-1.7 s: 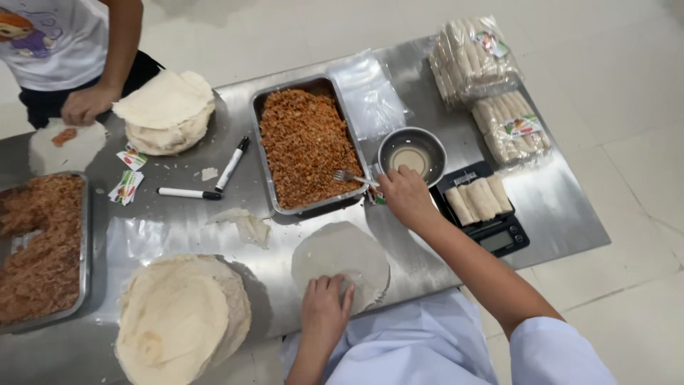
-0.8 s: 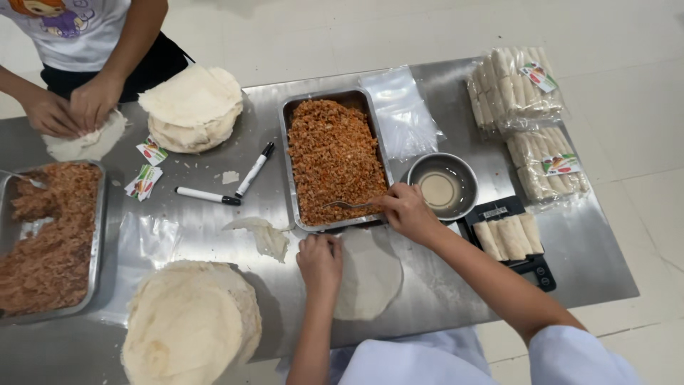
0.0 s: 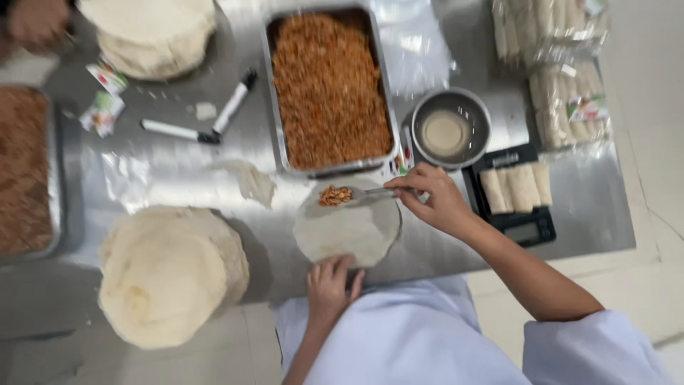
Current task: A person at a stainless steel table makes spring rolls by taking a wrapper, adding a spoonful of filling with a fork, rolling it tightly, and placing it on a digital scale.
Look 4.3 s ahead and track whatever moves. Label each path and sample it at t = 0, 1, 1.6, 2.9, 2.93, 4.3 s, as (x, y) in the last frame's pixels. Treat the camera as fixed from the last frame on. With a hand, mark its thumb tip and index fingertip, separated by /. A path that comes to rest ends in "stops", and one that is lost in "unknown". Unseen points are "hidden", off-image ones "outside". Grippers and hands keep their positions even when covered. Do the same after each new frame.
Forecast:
metal fork: (372, 192) (376, 237) (381, 246) (403, 152) stops
left hand: (360, 273)/(351, 259) (347, 260)/(331, 251) (347, 256)/(341, 258) (335, 263)/(330, 265) (335, 260)/(332, 258) (354, 261)/(356, 252)
right hand: (398, 191)/(385, 185) (405, 234)/(396, 232) (414, 247)/(403, 246) (368, 250)/(369, 251) (367, 245)/(368, 245) (355, 253)/(351, 247)

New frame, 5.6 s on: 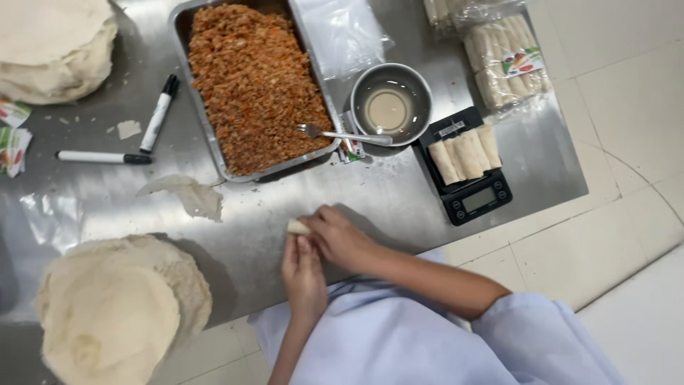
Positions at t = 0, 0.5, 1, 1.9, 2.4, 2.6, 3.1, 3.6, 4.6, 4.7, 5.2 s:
spring roll wrapper: (302, 228) (335, 233) (328, 230) (307, 236) (322, 256) (367, 245) (461, 158) (467, 161) hidden hidden hidden
spring roll wrapper: hidden hidden hidden hidden hidden hidden (150, 280) (126, 310) (287, 231) (296, 229) (252, 271)
left hand: (301, 240)/(304, 219) (333, 228)/(339, 215) (325, 220)/(329, 204) (297, 247)/(297, 236) (319, 272)/(315, 254) (344, 248)/(345, 231) (442, 176)/(437, 153) (191, 258)/(154, 266) (235, 236)/(249, 227) (263, 238)/(257, 233) (243, 244)/(246, 238)
right hand: (310, 235)/(299, 220) (390, 150)/(397, 139) (367, 203)/(348, 191) (304, 230)/(303, 225) (333, 248)/(318, 248) (376, 249)/(364, 237) (459, 178)/(464, 171) (401, 208)/(403, 207) (374, 114)/(375, 112) (373, 122)/(375, 114) (359, 118)/(361, 122)

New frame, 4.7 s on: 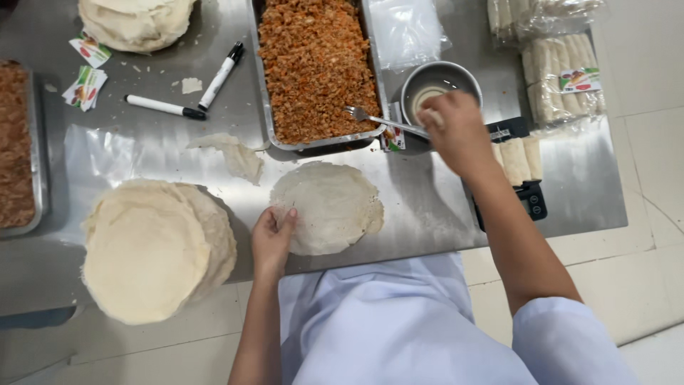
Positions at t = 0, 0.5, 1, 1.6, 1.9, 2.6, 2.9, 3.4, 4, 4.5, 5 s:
metal fork: (390, 123) (397, 121) (405, 120) (412, 152) (482, 115) (484, 121) (484, 127) (484, 128) (487, 120) (487, 126) (493, 119)
spring roll wrapper: (326, 207) (283, 235) (304, 211) (332, 204) stops
left hand: (293, 211)/(287, 206) (277, 209)/(280, 206) (358, 230)/(338, 214) (365, 218)/(362, 206) (343, 219)/(333, 198) (342, 219)/(331, 199) (342, 218)/(332, 199) (343, 218)/(332, 200) (334, 224)/(334, 215) stops
right hand: (422, 114)/(425, 106) (410, 107)/(411, 111) (443, 128)/(430, 126) (443, 169)/(430, 164) (532, 139)/(512, 123) (519, 113)/(506, 116) (512, 122)/(501, 123) (524, 132)/(509, 129) (524, 124)/(514, 121) (527, 131)/(516, 125) (529, 116)/(520, 116)

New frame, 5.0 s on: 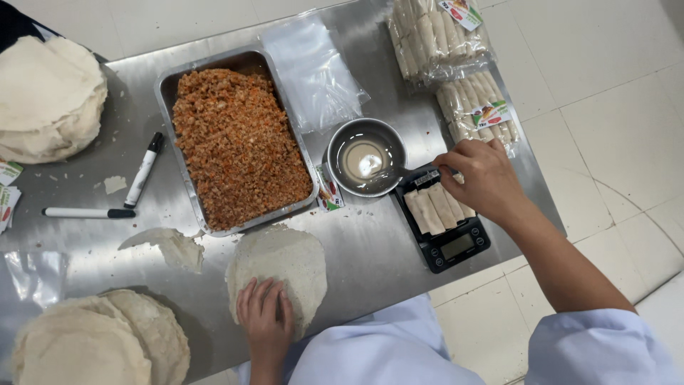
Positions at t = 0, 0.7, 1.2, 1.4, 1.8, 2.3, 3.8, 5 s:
metal fork: (415, 171) (285, 257) (231, 306) (229, 311) (238, 309) (253, 283) (270, 203) (304, 268)
left hand: (282, 296)/(283, 286) (301, 254)/(323, 251) (237, 304)/(258, 309) (234, 307)/(255, 313) (244, 305)/(264, 311) (261, 280)/(281, 269) (295, 313)/(282, 305) (273, 305)/(258, 305)
right hand: (446, 166)/(438, 166) (327, 272)/(319, 256) (356, 200)/(363, 188) (358, 199)/(361, 188) (356, 194)/(358, 189) (285, 200)/(283, 197) (287, 197)/(278, 199) (332, 256)/(327, 263)

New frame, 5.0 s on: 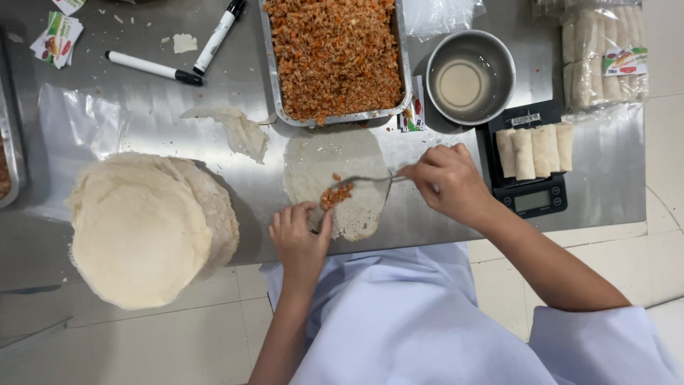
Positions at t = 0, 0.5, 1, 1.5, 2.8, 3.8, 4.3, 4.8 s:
metal fork: (376, 179) (372, 191) (393, 83) (403, 97) stops
left hand: (329, 212)/(314, 207) (333, 225)/(330, 219) (335, 220)/(338, 216) (341, 241)/(310, 206) (323, 233)/(319, 237) (334, 231)/(319, 217) (338, 226)/(341, 219) (326, 209)/(323, 199)
right hand: (411, 173)/(405, 177) (400, 185)/(393, 187) (401, 84)/(398, 80) (346, 237)/(342, 188) (364, 215)/(361, 212) (338, 231)/(337, 219) (343, 218)/(334, 209) (340, 212)/(344, 204)

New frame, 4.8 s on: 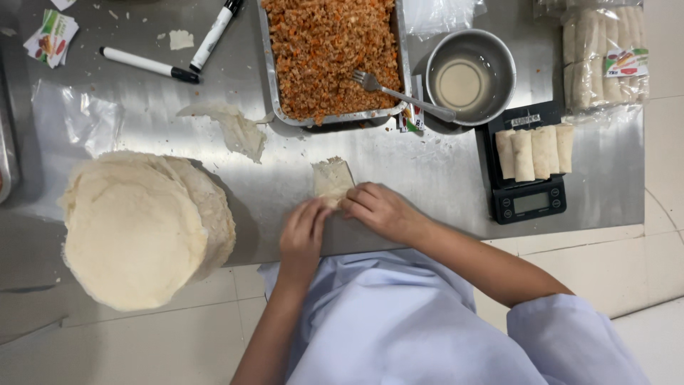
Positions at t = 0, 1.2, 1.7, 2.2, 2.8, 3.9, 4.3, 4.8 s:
spring roll wrapper: (332, 188) (345, 191) (364, 196) (355, 193) (328, 202) (314, 209) (327, 231) (411, 219)
left hand: (325, 209)/(322, 199) (349, 191)/(351, 175) (364, 192)/(371, 179) (350, 184)/(354, 165) (324, 195)/(321, 175) (316, 221)/(312, 209) (329, 242)/(324, 224) (403, 225)/(404, 207)
right hand: (339, 213)/(343, 205) (357, 204)/(347, 188) (449, 130)/(459, 124) (388, 194)/(363, 185) (338, 215)/(329, 200) (325, 215)/(317, 208) (336, 229)/(331, 222) (426, 228)/(422, 214)

